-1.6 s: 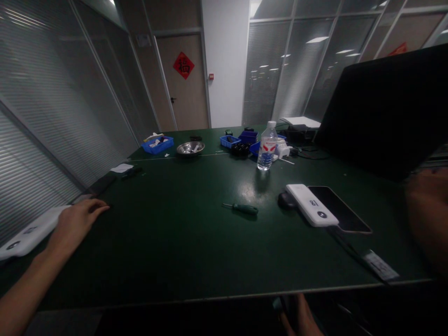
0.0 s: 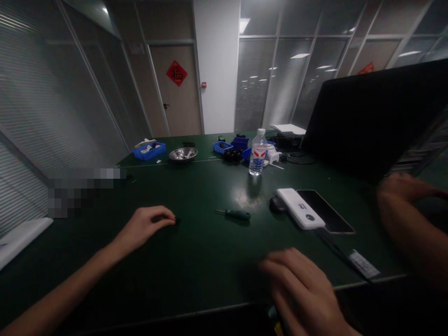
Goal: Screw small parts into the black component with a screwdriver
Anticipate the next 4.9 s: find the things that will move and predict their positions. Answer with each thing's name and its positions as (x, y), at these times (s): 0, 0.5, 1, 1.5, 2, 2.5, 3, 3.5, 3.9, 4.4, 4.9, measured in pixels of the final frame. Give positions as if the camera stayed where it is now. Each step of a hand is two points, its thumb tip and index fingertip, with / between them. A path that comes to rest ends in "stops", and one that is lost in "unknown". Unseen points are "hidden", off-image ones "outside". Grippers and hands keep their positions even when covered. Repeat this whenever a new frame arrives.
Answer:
green-handled screwdriver: (235, 214) (228, 211) (224, 226) (219, 226) (216, 227) (224, 223) (232, 216) stops
small black component: (174, 220) (193, 225) (197, 225) (196, 228) (198, 231) (198, 228) (196, 229) (194, 222) (165, 210) (106, 205) (104, 203)
left hand: (170, 224)/(173, 222) (193, 229)/(196, 226) (199, 228)/(201, 225) (198, 229)/(201, 225) (201, 234)/(205, 228) (196, 232)/(206, 222) (198, 232)/(205, 224) (196, 228)/(203, 220) (165, 213)/(171, 208) (109, 203)/(109, 202) (103, 205)/(108, 201)
right hand: (265, 271)/(250, 259) (228, 216)/(225, 211) (220, 232)/(214, 226) (216, 232)/(208, 225) (212, 232)/(206, 230) (214, 227)/(207, 223) (223, 218)/(217, 215) stops

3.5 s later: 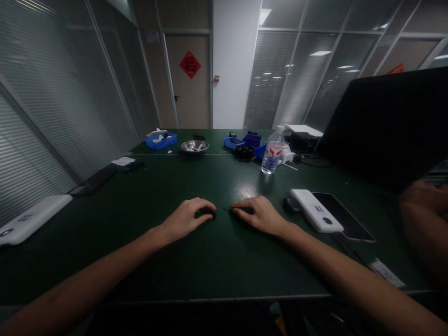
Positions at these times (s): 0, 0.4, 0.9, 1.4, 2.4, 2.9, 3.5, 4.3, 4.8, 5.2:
small black component: (209, 212) (179, 197) (122, 187) (119, 185) hidden hidden hidden hidden hidden hidden
small black component: hidden hidden hidden hidden hidden hidden hidden (118, 187) (117, 187) (200, 207)
left hand: (211, 217)/(217, 211) (179, 201)/(184, 196) (124, 186)/(124, 185) (118, 187)/(122, 185) (116, 187)/(119, 185) (117, 187)/(121, 186) (118, 187)/(119, 186) (119, 183)/(119, 187) (117, 188)/(118, 187) (198, 207)/(204, 197)

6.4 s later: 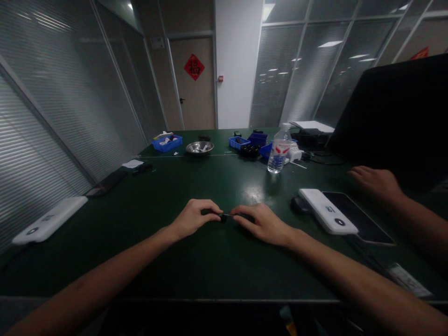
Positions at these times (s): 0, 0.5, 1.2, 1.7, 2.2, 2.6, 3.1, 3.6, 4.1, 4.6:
green-handled screwdriver: (242, 217) (241, 218) (248, 219) (249, 217) stops
small black component: (220, 217) (220, 218) (217, 218) (216, 220) (217, 218) (143, 189) (120, 190) hidden hidden hidden
left hand: (220, 219)/(224, 216) (222, 221)/(228, 217) (218, 222)/(226, 205) (218, 224)/(225, 221) (217, 221)/(225, 218) (146, 189)/(149, 184) (120, 189)/(121, 187) stops
right hand: (237, 220)/(230, 217) (236, 221)/(227, 217) (242, 221)/(234, 217) (244, 218)/(237, 214) stops

